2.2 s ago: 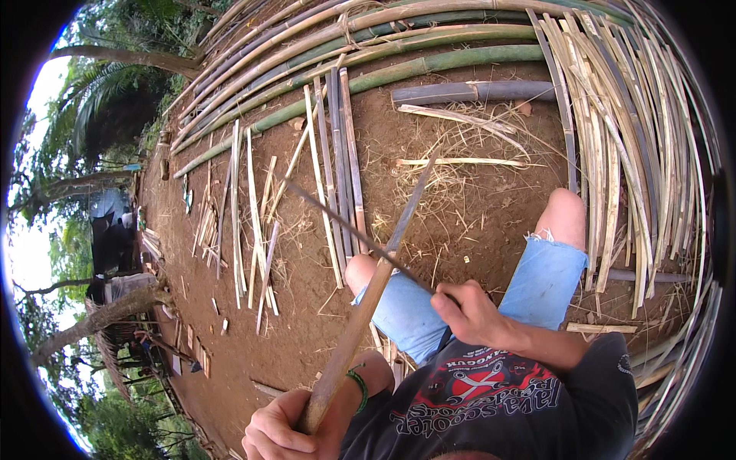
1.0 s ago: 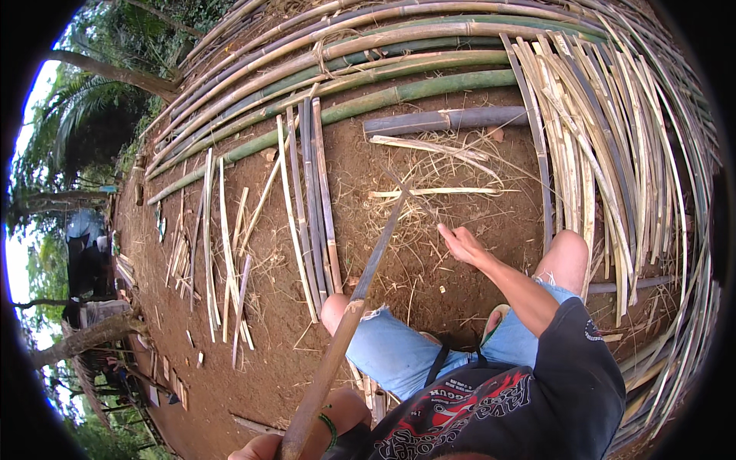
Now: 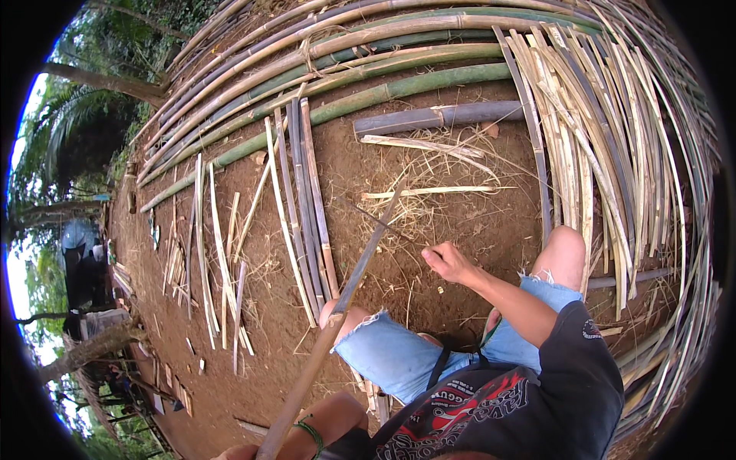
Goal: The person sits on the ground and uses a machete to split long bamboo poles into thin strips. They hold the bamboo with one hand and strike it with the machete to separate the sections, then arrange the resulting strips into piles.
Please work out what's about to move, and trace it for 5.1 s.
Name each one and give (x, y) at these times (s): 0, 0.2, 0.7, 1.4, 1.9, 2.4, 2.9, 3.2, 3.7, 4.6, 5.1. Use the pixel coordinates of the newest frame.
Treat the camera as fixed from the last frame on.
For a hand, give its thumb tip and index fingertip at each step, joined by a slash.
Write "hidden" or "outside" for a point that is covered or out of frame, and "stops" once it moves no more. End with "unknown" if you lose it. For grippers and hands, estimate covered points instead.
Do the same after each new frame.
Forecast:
machete with dark wooden handle: (397, 232) (429, 206) (432, 212) (407, 211) (430, 205) (419, 214) (404, 210) (425, 203) (428, 207) (402, 214) (428, 205)
tan and grey bamboo strip: (337, 319) (337, 315) (338, 313) (284, 281) (293, 270) (287, 278) (269, 244) (277, 236) (266, 239) (276, 223) (296, 197)
left hand: outside outside outside outside/(116, 418) outside/(99, 404) outside/(105, 414) unknown
right hand: (427, 243)/(441, 261) (441, 220)/(453, 242) (442, 222)/(452, 242) (414, 225)/(424, 248) (423, 219)/(427, 238) (427, 221)/(432, 233) (416, 218)/(425, 241) (434, 215)/(443, 237) (438, 212)/(443, 235) (413, 223)/(419, 250) (429, 208)/(433, 232)

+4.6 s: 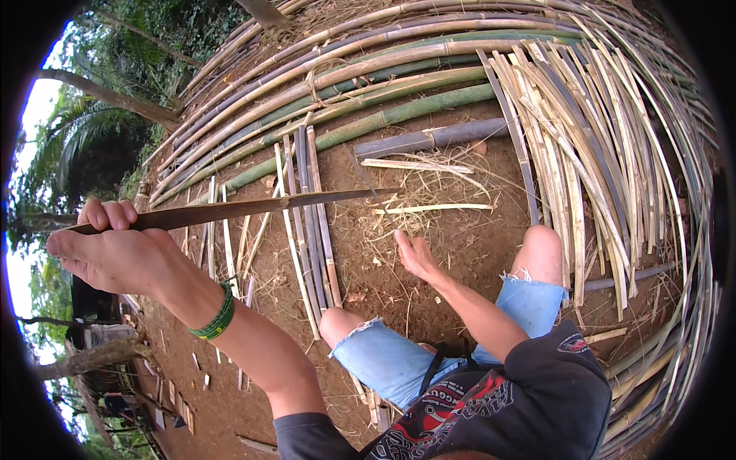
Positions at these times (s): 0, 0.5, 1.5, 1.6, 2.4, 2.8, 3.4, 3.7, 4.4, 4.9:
machete with dark wooden handle: (391, 225) (418, 221) (358, 221) (348, 222) (415, 228) (324, 98) outside outside (475, 230) (366, 268)
tan and grey bamboo strip: (276, 204) (291, 190) (266, 175) (269, 175) (262, 188) (272, 198) (337, 37) (368, 42) (239, 273) (274, 301)
left hand: (49, 251)/(81, 237) (52, 214)/(76, 206) (70, 186)/(92, 163) (68, 190)/(91, 162) (62, 209)/(91, 166) (53, 198)/(97, 137) (347, 241)/(382, 226) (270, 248)/(304, 205) (163, 321)/(189, 294) (262, 323)/(303, 285)
right hand: (401, 233)/(408, 258) (420, 224)/(424, 245) (365, 234)/(371, 256) (355, 236)/(362, 257) (415, 231)/(421, 252) (337, 193)/(351, 186) (341, 30)/(358, 30) (394, 24)/(404, 34) (463, 233)/(461, 252) (404, 298)/(416, 317)

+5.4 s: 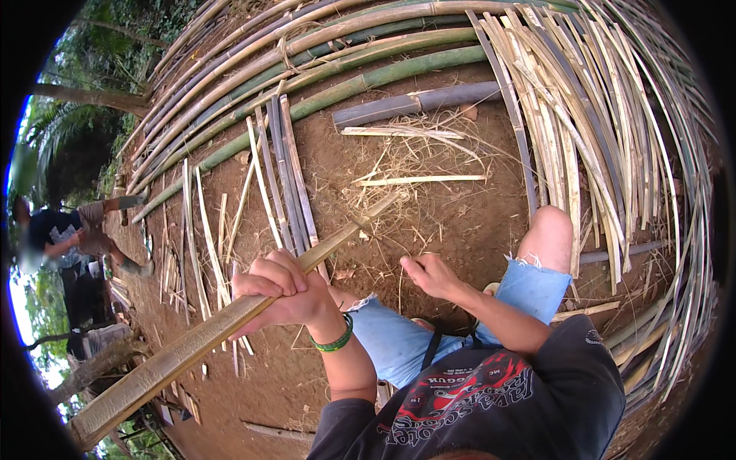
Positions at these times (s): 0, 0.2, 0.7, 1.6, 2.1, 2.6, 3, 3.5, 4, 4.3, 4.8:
machete with dark wooden handle: (377, 239) (374, 225) (401, 227) (412, 219) (405, 215) (410, 217) (428, 228) (426, 229) (425, 228) (423, 227) (375, 230)
tan and grey bamboo strip: (282, 279) (276, 280) (273, 279) (260, 266) (253, 265) (253, 262) (234, 253) (224, 268) (242, 253) (241, 250) (242, 260)
left hand: (228, 342)/(270, 291) (227, 349)/(269, 298) (221, 344)/(262, 296) (209, 304)/(241, 261) (213, 303)/(250, 261) (210, 302)/(245, 261) (193, 283)/(231, 254) (171, 304)/(201, 265) (178, 305)/(215, 260) (174, 296)/(214, 255) (176, 309)/(218, 275)
right hand: (407, 256)/(417, 278) (405, 254)/(419, 276) (416, 240)/(432, 261) (418, 234)/(429, 259) (417, 228)/(429, 254) (425, 234)/(434, 258) (429, 242)/(436, 254) (429, 238)/(431, 252) (430, 241)/(428, 255) (430, 235)/(433, 257) (407, 255)/(413, 267)

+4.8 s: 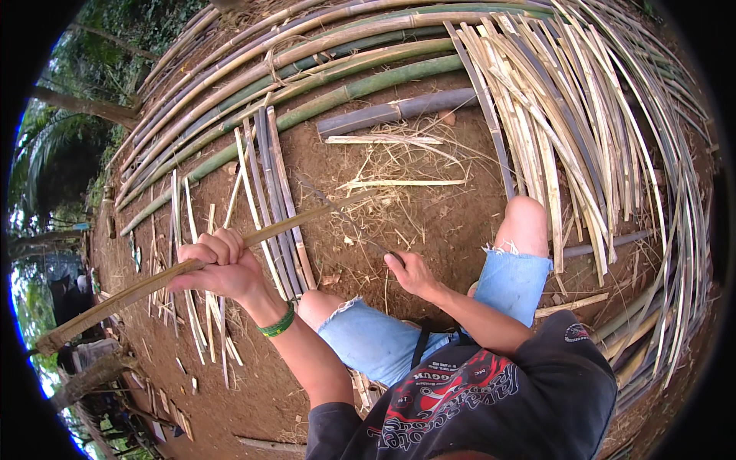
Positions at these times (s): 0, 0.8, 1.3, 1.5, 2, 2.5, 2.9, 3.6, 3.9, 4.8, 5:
machete with dark wooden handle: (359, 230) (391, 232) (354, 236) (393, 222) (387, 232) (368, 234) (412, 226) (398, 226) (412, 220) (423, 217) (418, 216)
tan and grey bamboo strip: (232, 247) (231, 251) (233, 269) (229, 265) (222, 274) (246, 289) (236, 280) (186, 310) (184, 325) (246, 213) (247, 244)
left hand: (168, 294)/(210, 262) (175, 288)/(227, 260) (185, 316)/(221, 274) (181, 309)/(218, 267) (182, 314)/(215, 273) (196, 316)/(248, 301) (191, 306)/(240, 284) (182, 320)/(206, 281) (167, 345)/(174, 324) (288, 261)/(298, 258) (285, 273)/(294, 274)
right hand: (390, 253)/(397, 266) (413, 243)/(420, 252) (381, 254)/(391, 262) (401, 238)/(411, 249) (400, 245)/(409, 256) (400, 263)/(410, 269) (417, 240)/(428, 255) (410, 240)/(420, 255) (425, 228)/(438, 248) (431, 221)/(442, 239) (429, 221)/(440, 239)

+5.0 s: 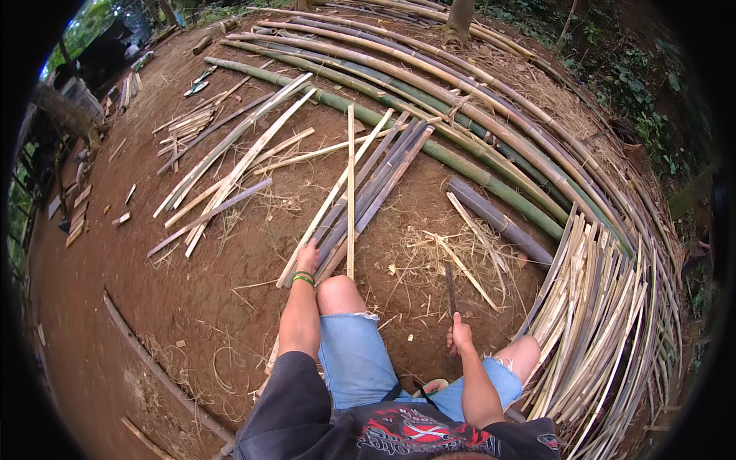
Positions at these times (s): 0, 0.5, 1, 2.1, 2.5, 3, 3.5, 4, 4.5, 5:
machete with dark wooden handle: (452, 301) (452, 304) (450, 311) (448, 302) (447, 306) (432, 301) (423, 289) (418, 283) (423, 284) (432, 290)
tan and grey bamboo strip: (351, 190) (351, 190) (372, 199) (357, 185) (361, 180) (354, 182) stops
dark-skinned bamboo strip: (581, 333) (581, 333) (581, 333) (581, 333) (581, 333) (581, 333) (581, 333) (547, 351) (565, 333) (523, 233)
left hand: (316, 240)/(316, 247) (379, 255)/(355, 254) (407, 216)/(394, 226) (339, 222)/(334, 213) (334, 232)/(329, 216) (409, 277)/(392, 281) (412, 300)/(407, 304) (407, 296)/(398, 297) (414, 295)/(405, 295) (424, 302)/(418, 305)
right hand: (457, 311)/(450, 330) (457, 318)/(451, 336) (454, 324)/(446, 342) (453, 321)/(445, 338) (449, 321)/(441, 340) (424, 312)/(414, 327) (549, 308)/(546, 305) (538, 384)/(547, 382) (565, 357)/(564, 357) (550, 269)/(547, 269)

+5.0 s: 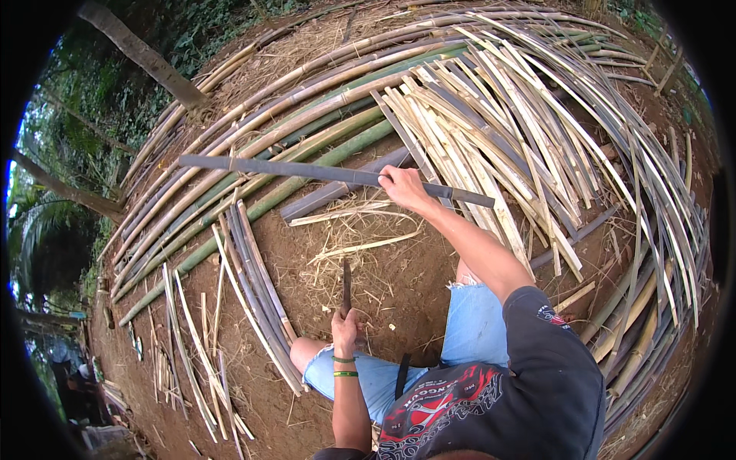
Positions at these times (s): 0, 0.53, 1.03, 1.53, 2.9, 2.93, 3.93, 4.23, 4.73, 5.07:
machete with dark wooden handle: (346, 297) (355, 302) (379, 291) (380, 286) (375, 288) (373, 288) (371, 277) (266, 262) (195, 346) (184, 343)
dark-skinned bamboo strip: (351, 176) (338, 262) (338, 262) (335, 256) (202, 259) (197, 261) (157, 295) (202, 303) (225, 314) (214, 318)
left hand: (351, 310)/(352, 315) (367, 306)/(368, 305) (300, 308)/(312, 309) (269, 306)/(276, 301) (99, 278)/(106, 244) (96, 285)/(103, 249) (75, 401)/(85, 353) (124, 423)/(140, 364) outside/(177, 408) (162, 451)/(156, 392)
right hand: (380, 179)/(383, 178) (356, 290)/(385, 305) (399, 295)/(398, 302) (401, 291)/(400, 301) (386, 293)/(387, 303) (384, 294)/(385, 304) (403, 320)/(405, 326) (342, 329)/(349, 332) (303, 381)/(313, 369) (284, 371)/(297, 367)

